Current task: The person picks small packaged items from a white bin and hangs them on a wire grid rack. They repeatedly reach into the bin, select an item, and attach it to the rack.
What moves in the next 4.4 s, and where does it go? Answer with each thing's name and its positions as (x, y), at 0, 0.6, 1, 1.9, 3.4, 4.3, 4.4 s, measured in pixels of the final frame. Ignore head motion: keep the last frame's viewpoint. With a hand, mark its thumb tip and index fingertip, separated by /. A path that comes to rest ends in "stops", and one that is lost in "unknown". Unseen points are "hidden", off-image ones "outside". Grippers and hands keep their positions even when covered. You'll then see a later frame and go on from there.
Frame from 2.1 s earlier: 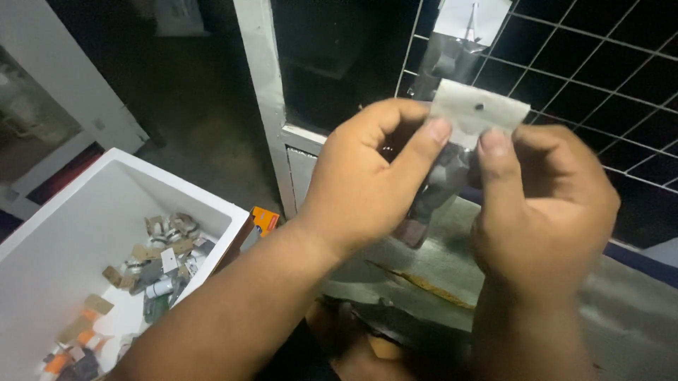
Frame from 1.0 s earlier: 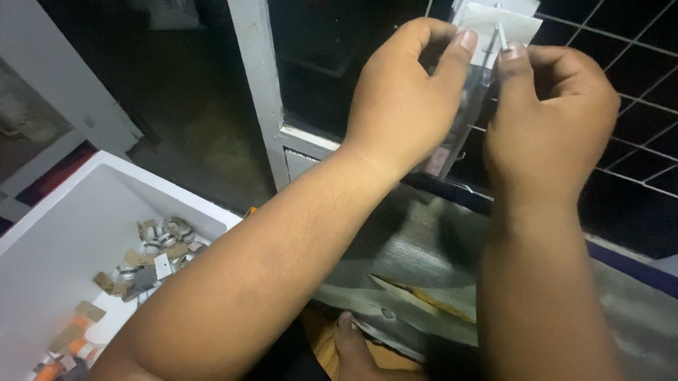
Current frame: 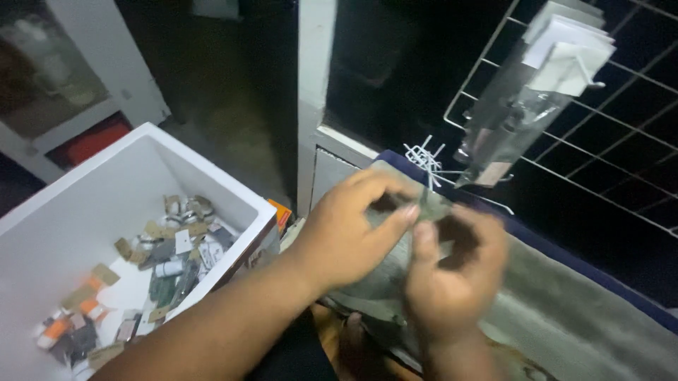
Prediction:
clear packet of grey pipe fittings with white header card: hidden hidden hidden hidden (144, 263) (200, 233) (202, 230)
left hand: (411, 211)/(416, 195) (150, 285)/(158, 278) (116, 298)/(124, 290) (132, 262)/(143, 256) (115, 251)/(125, 249) (184, 307)/(190, 290) (184, 312)/(192, 295)
right hand: (427, 228)/(455, 212) (175, 297)/(182, 279) (169, 300)/(160, 283) (186, 293)/(180, 280) (157, 282)/(167, 246) (186, 242)/(193, 232) (187, 240)/(196, 230)

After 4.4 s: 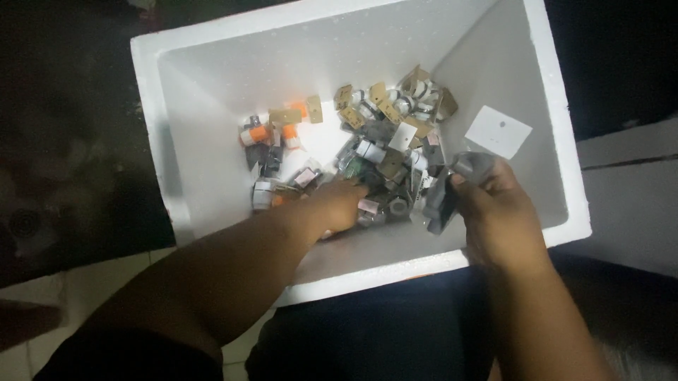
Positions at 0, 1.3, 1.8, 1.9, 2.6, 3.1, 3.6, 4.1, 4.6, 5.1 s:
clear packet of grey pipe fittings with white header card: (468, 173) (413, 183) (393, 186) (412, 182) (485, 149) (481, 150) (479, 150) (493, 155) hidden hidden
clear packet of grey pipe fittings with white header card: hidden (370, 197) (367, 205) (391, 189) (468, 168) (466, 168) (458, 167) (484, 162) (487, 173) (480, 182)
clear packet of grey pipe fittings with white header card: hidden hidden hidden hidden hidden hidden (348, 163) (393, 142) (409, 132) (398, 137)
left hand: (355, 208)/(365, 192) (408, 177)/(406, 170) (399, 166)/(400, 186) (403, 153)/(391, 190) (323, 171)/(324, 165) (320, 166)/(326, 159) (336, 157)/(339, 154) (352, 132)/(359, 126) (356, 129)/(366, 129) (347, 126)/(358, 127)
right hand: (449, 174)/(453, 160) (419, 192)/(419, 171) (404, 212)/(391, 159) (415, 204)/(416, 160) (457, 172)/(484, 154) (457, 175)/(479, 157) (454, 179)/(478, 156) (476, 167)/(492, 157) (488, 175)/(490, 152) (480, 185)/(473, 162)

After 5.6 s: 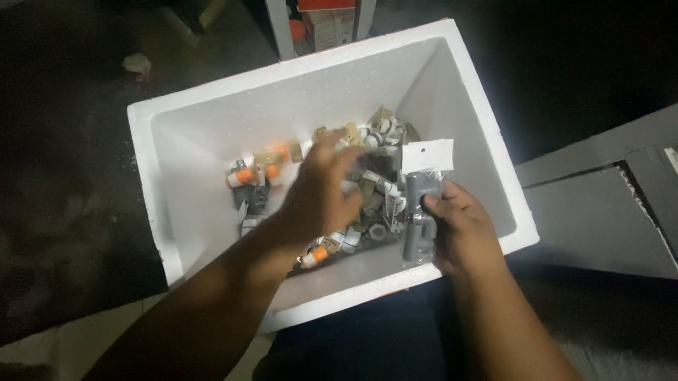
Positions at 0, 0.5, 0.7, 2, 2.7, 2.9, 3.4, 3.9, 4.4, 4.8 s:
clear packet of grey pipe fittings with white header card: hidden (418, 193) (419, 183) (380, 187) (381, 184) (382, 184) (375, 195) (371, 188) hidden hidden
clear packet of grey pipe fittings with white header card: (423, 201) (424, 205) (423, 195) (441, 216) (427, 211) (426, 217) (412, 232) (421, 220) (443, 238) (501, 323)
clear packet of grey pipe fittings with white header card: (373, 169) (376, 184) (373, 175) (354, 174) (354, 174) (357, 174) (362, 182) (361, 177) (374, 235) hidden
left hand: (353, 188)/(362, 155) (377, 186)/(377, 175) (377, 174)/(375, 160) (402, 199)/(370, 176) (395, 189)/(367, 178) (408, 190)/(382, 181) (397, 187)/(378, 182) (382, 186)/(364, 180) (362, 238)/(367, 221) (392, 243)/(394, 233)
right hand: (422, 201)/(411, 187) (433, 213)/(419, 190) (428, 198)/(421, 172) (493, 171)/(414, 161) (438, 210)/(411, 180) (414, 207)/(400, 189) (388, 192)/(383, 200) (424, 181)/(409, 191) (434, 212)/(472, 190) (507, 285)/(517, 275)

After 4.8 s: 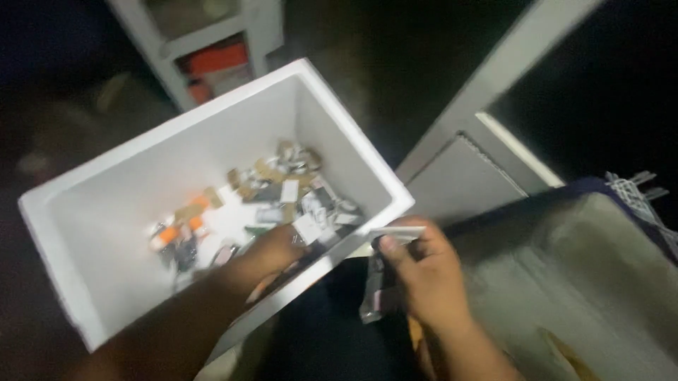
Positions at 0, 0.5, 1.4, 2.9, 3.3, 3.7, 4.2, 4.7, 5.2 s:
clear packet of grey pipe fittings with white header card: (386, 270) (535, 349) outside outside outside outside hidden hidden hidden
left hand: (308, 248)/(311, 241) (367, 213)/(369, 197) outside outside outside outside (477, 300)/(506, 274) (305, 289)/(313, 271) (270, 283)/(275, 270)
right hand: (384, 241)/(391, 232) (530, 323)/(500, 324) outside outside outside outside (521, 266)/(553, 260) (315, 263)/(309, 248) (291, 263)/(287, 248)

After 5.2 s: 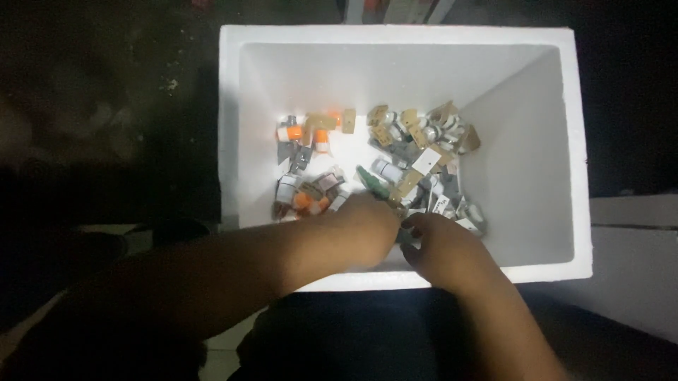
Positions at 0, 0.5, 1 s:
small packet of dark fittings with white header card: (414, 159) (425, 161) (430, 171)
left hand: (371, 248)/(377, 235) (426, 181)/(423, 152) (428, 170)/(427, 165)
right hand: (407, 248)/(406, 227) (410, 239)/(413, 229) (424, 224)/(436, 206)

